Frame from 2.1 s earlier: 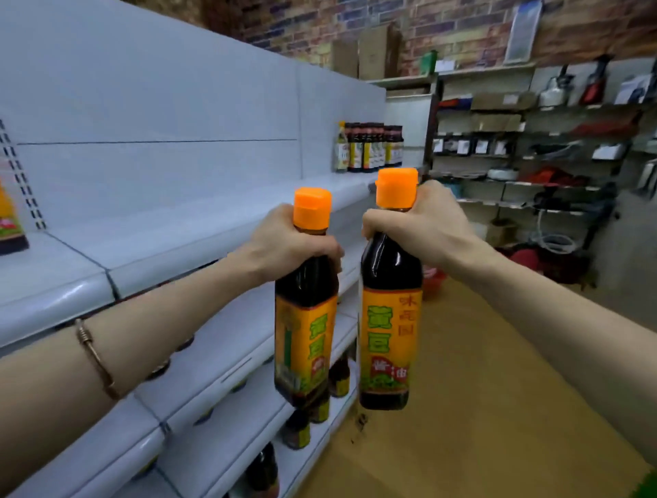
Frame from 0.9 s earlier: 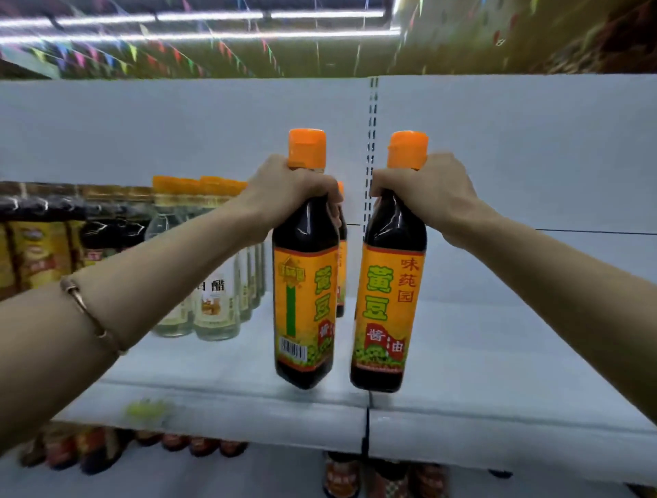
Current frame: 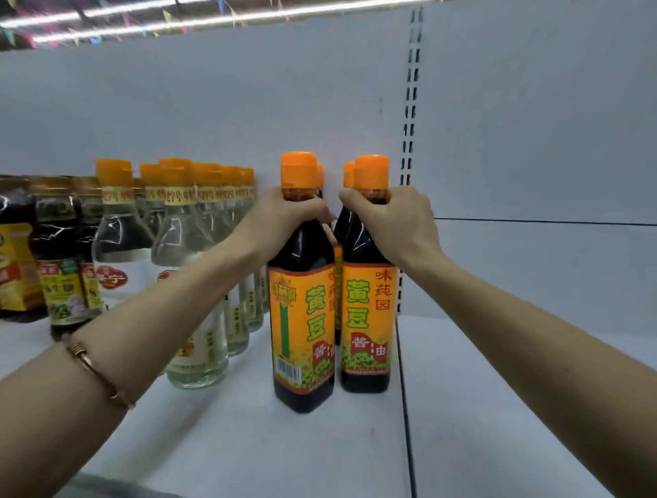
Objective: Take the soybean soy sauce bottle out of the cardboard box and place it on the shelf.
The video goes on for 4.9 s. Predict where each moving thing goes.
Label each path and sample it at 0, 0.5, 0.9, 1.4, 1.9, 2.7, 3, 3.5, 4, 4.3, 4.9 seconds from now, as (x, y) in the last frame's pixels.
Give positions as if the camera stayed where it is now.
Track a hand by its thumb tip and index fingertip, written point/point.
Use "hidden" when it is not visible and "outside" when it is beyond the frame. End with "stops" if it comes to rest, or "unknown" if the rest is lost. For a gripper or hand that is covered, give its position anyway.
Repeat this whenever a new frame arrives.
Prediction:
orange-capped soybean soy sauce bottle: (302, 291) (290, 285) (290, 282) (291, 274) (297, 270) (296, 267) (295, 271) (304, 274) (304, 274) (304, 274) hidden
orange-capped soybean soy sauce bottle: (369, 282) (364, 281) (366, 285) (356, 276) (352, 270) (350, 271) (355, 269) (355, 269) (355, 269) hidden hidden
left hand: (334, 213)/(327, 221) (316, 213)/(308, 211) (318, 317)/(289, 251) (318, 301)/(297, 263) (321, 297)/(300, 257) (319, 298)/(297, 263) (315, 311)/(293, 281) (266, 484)/(281, 457) unknown
right hand: (342, 184)/(369, 221) (344, 216)/(350, 218) (337, 281)/(359, 218) (335, 269)/(361, 227) (328, 265)/(363, 226) (328, 265)/(367, 226) (345, 273)/(400, 235) (332, 462)/(328, 376) unknown

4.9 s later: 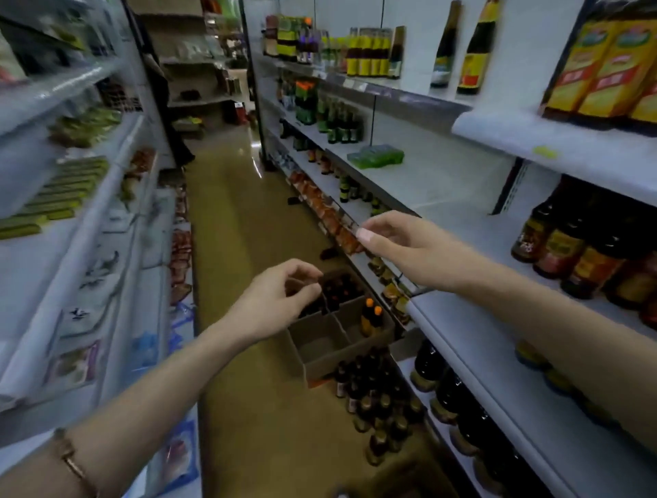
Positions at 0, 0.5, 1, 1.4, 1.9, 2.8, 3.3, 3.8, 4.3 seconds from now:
orange-capped soybean soy sauce bottle: (368, 317) (368, 317) (368, 317) (368, 317) (368, 317) (369, 314) (362, 321) (349, 309) (349, 274)
orange-capped soybean soy sauce bottle: (377, 322) (377, 322) (377, 322) (377, 322) (377, 322) (377, 321) (370, 331) (361, 331) (365, 293)
left hand: (321, 282)/(326, 274) (286, 202)/(290, 199) (315, 205)/(317, 205) (339, 238)/(343, 240) (351, 281)/(356, 281) (367, 319)/(370, 307) (357, 324)/(364, 317) (352, 314)/(355, 310) (351, 277)/(356, 275)
right hand: (355, 228)/(353, 224) (302, 170)/(302, 175) (330, 182)/(335, 187) (356, 230)/(364, 234) (367, 278)/(375, 280) (368, 315)/(380, 317) (361, 323)/(371, 321) (352, 319)/(360, 322) (358, 278)/(363, 285)

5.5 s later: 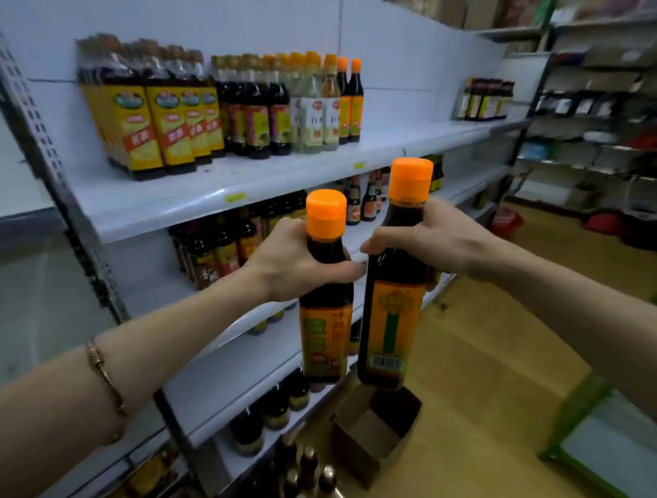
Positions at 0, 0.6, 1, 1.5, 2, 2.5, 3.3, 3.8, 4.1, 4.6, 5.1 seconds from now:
orange-capped soybean soy sauce bottle: (326, 296) (473, 230) (524, 181) (550, 159) (497, 144) (430, 101) (358, 106) (356, 106) stops
orange-capped soybean soy sauce bottle: (395, 285) (546, 220) (573, 178) (599, 152) (528, 136) (457, 95) (377, 108) (377, 106) (374, 106) (376, 105) (371, 105)
left hand: (364, 266)/(345, 260) (514, 199)/(486, 194) (562, 159)/(533, 162) (577, 141)/(557, 141) (525, 123)/(501, 127) (459, 80)/(443, 77) (372, 84)/(371, 81) (378, 82)/(360, 81) (376, 116)/(354, 106) stops
right hand: (361, 240)/(372, 242) (524, 179)/(531, 187) (559, 149)/(562, 155) (587, 127)/(590, 133) (520, 116)/(520, 120) (453, 73)/(453, 75) (375, 84)/(372, 88) (377, 73)/(368, 85) (373, 73)/(370, 86) (377, 88)/(373, 83) (376, 88)/(366, 79)

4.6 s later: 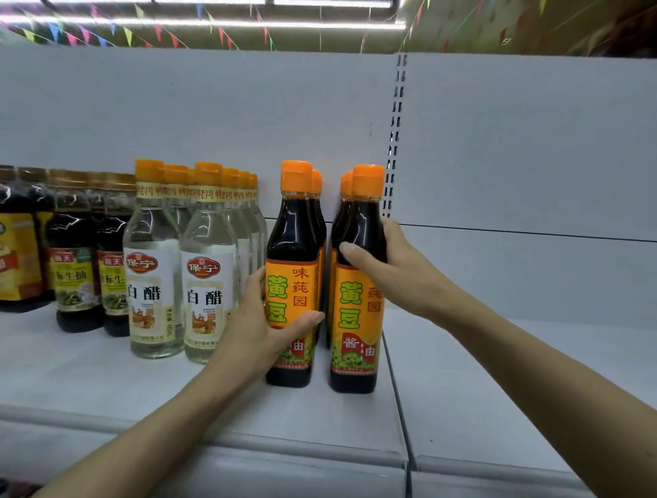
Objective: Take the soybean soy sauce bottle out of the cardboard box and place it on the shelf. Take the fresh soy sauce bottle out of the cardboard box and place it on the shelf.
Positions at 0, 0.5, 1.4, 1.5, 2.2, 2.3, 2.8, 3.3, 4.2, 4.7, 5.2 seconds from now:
orange-capped soybean soy sauce bottle: (293, 277) (294, 276) (298, 270) (297, 272) (299, 263) (299, 263) (299, 263) hidden hidden hidden hidden
left hand: (320, 316)/(282, 262) (321, 318)/(291, 267) (329, 310)/(288, 272) (332, 313)/(282, 268) outside outside unknown
right hand: (342, 243)/(351, 227) (340, 242)/(358, 215) (334, 241)/(362, 221) (339, 236)/(366, 231) outside/(294, 466) unknown

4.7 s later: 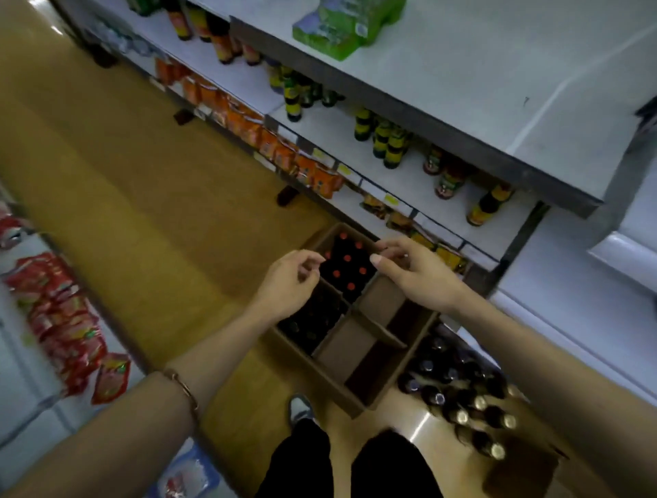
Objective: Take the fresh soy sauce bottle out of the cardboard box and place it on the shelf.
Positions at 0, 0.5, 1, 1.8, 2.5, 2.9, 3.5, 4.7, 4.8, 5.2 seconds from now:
red-labelled fresh soy sauce bottle: (336, 276) (336, 276) (336, 276) (335, 281) (331, 275) (340, 260) (392, 229) hidden hidden hidden
red-labelled fresh soy sauce bottle: (350, 289) (350, 289) (350, 291) (351, 294) (354, 287) (366, 267) (445, 227) hidden hidden hidden
left hand: (317, 267)/(325, 260) (345, 259)/(347, 249) (344, 278)/(347, 269) (336, 290)/(344, 279) (342, 278)/(340, 277) (351, 254)/(348, 258) (424, 201)/(409, 222) unknown
right hand: (372, 252)/(374, 240) (375, 258)/(380, 258) (350, 278)/(359, 270) (343, 298)/(350, 282) (346, 283)/(349, 279) (366, 253)/(368, 264) (451, 188)/(456, 205) unknown

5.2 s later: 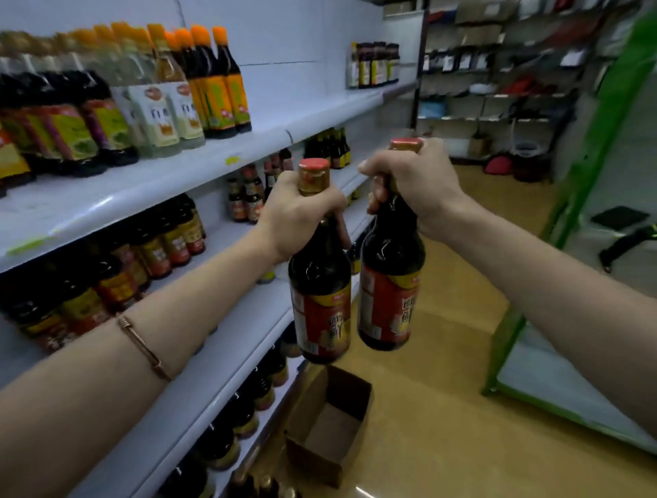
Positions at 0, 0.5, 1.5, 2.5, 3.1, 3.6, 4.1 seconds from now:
red-labelled fresh soy sauce bottle: (320, 271) (395, 178) (403, 106) (278, 77) (259, 85) (250, 84) (240, 86)
red-labelled fresh soy sauce bottle: (392, 257) (448, 165) (427, 100) (291, 76) (268, 84) (266, 83) (255, 85)
left hand: (344, 199)/(335, 219) (420, 135)/(413, 146) (409, 78)/(410, 83) (275, 46)/(275, 51) (255, 49)/(250, 56) (253, 64)/(235, 55) (255, 104)/(230, 79)
right hand: (361, 169)/(380, 182) (438, 106)/(449, 112) (410, 65)/(420, 66) (271, 39)/(280, 39) (251, 50)/(253, 56) (255, 57)/(252, 64) (256, 92)/(247, 76)

